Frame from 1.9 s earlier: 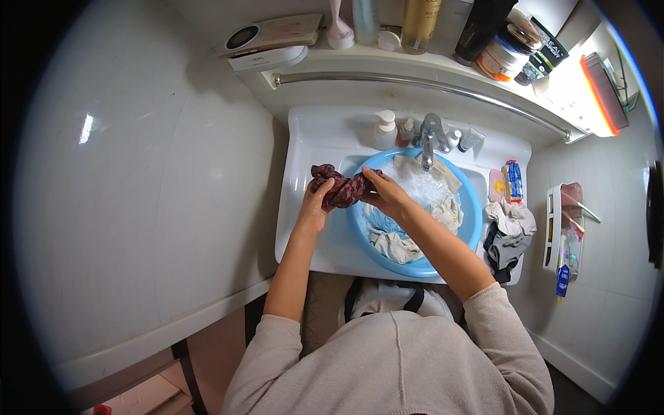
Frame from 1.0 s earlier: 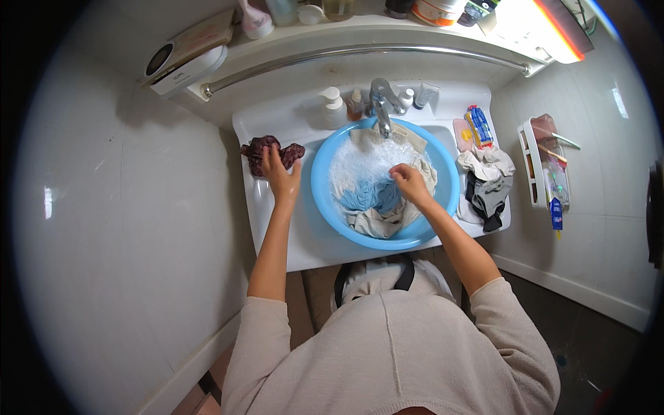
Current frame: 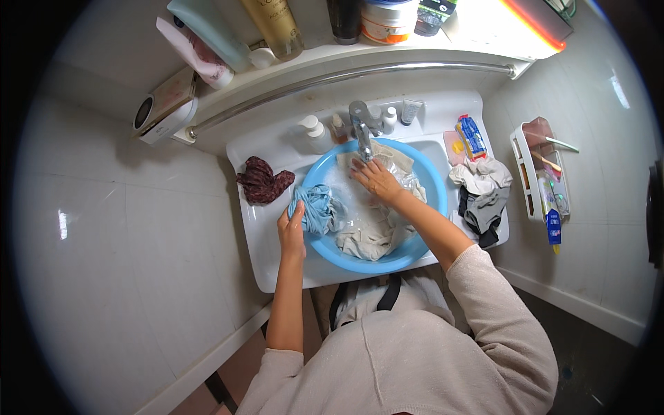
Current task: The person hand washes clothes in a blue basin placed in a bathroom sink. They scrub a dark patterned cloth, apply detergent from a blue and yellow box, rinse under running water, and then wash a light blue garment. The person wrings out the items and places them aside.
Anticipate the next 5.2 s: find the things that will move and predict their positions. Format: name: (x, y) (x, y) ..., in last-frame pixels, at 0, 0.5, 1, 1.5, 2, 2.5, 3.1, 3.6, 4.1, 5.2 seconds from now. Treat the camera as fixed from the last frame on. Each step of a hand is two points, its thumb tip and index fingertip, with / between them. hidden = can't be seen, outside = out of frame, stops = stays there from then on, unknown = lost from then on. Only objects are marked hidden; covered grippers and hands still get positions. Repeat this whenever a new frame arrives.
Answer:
light blue garment: (317, 209) (312, 208) (319, 190) (324, 185) (320, 190) (323, 190) (331, 192) (367, 205) (354, 227) (378, 235)
cream garment: (376, 226) (382, 217) (379, 217) (378, 210) (372, 222) (377, 223) (379, 243) stops
left hand: (301, 202)/(306, 199) (301, 198)/(307, 196) (303, 182)/(301, 177) (317, 182)/(320, 179) (315, 188)/(317, 184) (306, 179)/(307, 176) (303, 180)/(316, 173) (310, 189)/(312, 179) (320, 214)/(323, 203) (312, 203)/(312, 190)
right hand: (372, 199)/(355, 168) (371, 200)/(373, 186) (388, 241)/(378, 231) (364, 249)/(379, 228) (364, 207)/(368, 187) (370, 249)/(377, 247) (360, 186)/(356, 190) (433, 149)/(433, 147) (412, 219)/(414, 217) (417, 246)/(413, 242)

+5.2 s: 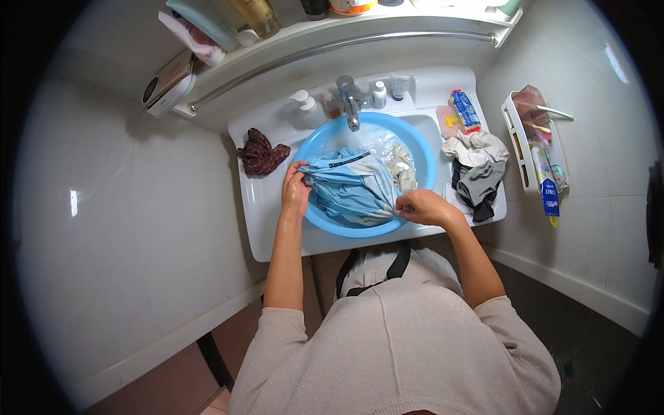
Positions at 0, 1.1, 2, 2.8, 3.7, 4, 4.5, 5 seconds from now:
light blue garment: (348, 186) (351, 181) (348, 159) (357, 157) (365, 172) (361, 171) (365, 180) (365, 181)
left hand: (303, 173)/(304, 161) (307, 189)/(301, 189) (293, 144)/(296, 145) (282, 161)/(296, 151) (333, 171)/(352, 182) (335, 174)/(345, 179) (342, 163)/(362, 165) (339, 170)/(358, 167)
right hand: (404, 214)/(401, 211) (393, 134)/(391, 134) (420, 116)/(416, 120) (450, 119)/(443, 120) (340, 203)/(348, 193) (348, 192)/(346, 189) (406, 137)/(410, 126) (461, 122)/(474, 117)

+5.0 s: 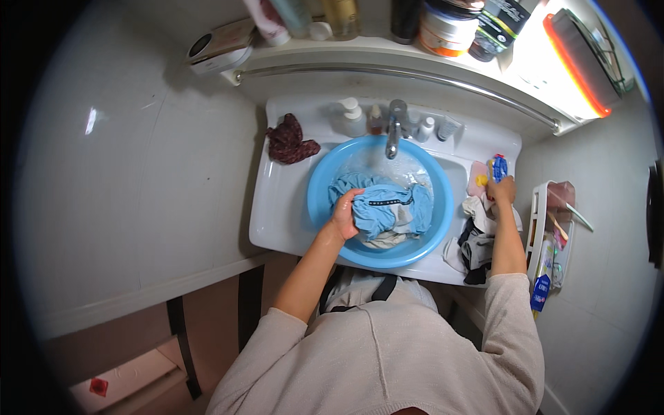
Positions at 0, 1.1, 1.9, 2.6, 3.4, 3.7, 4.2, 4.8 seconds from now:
light blue garment: (382, 209) (400, 200) (390, 200) (390, 201) (390, 201) (369, 202) (364, 201) (360, 193)
laundry soap in blue and yellow pack: (499, 169) (361, 198) (346, 204) (352, 205) (357, 203) (423, 190) (392, 188) (402, 185)
left hand: (361, 189)/(380, 192) (358, 189)/(379, 187) (348, 183)/(368, 181) (354, 181)/(369, 178) (350, 186)/(363, 189) (372, 195)/(379, 197) (349, 191)/(347, 188) (364, 215)/(358, 212)
right hand: (491, 181)/(505, 181) (368, 213)/(382, 189) (351, 220)/(362, 187) (350, 223)/(362, 192) (353, 218)/(367, 190) (416, 195)/(434, 179) (387, 202)/(401, 180) (393, 189)/(401, 186)

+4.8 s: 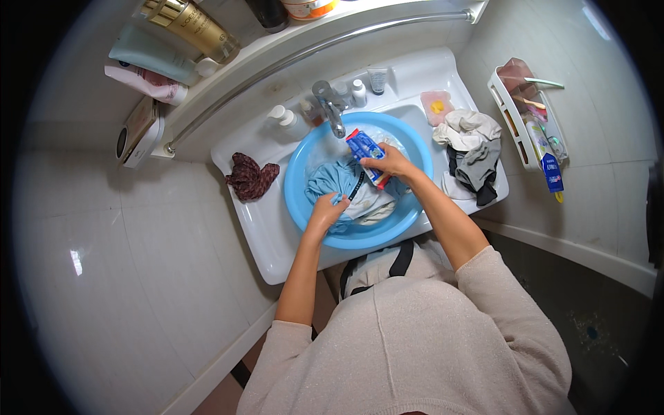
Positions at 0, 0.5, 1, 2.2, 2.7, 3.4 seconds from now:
light blue garment: (336, 185) (343, 179) (357, 177) (347, 186) (360, 173) (360, 174)
laundry soap in blue and yellow pack: (366, 155) (381, 144) (381, 130) (367, 148) (338, 191) (337, 195)
left hand: (351, 202)/(344, 202) (354, 200)/(351, 193) (346, 156)/(367, 149) (338, 166)/(356, 160) (322, 173)/(340, 169) (317, 180)/(340, 174)
right hand: (363, 163)/(369, 156) (379, 150)/(377, 143) (373, 143)/(388, 127) (367, 160)/(377, 138) (350, 203)/(350, 172) (347, 212)/(347, 181)

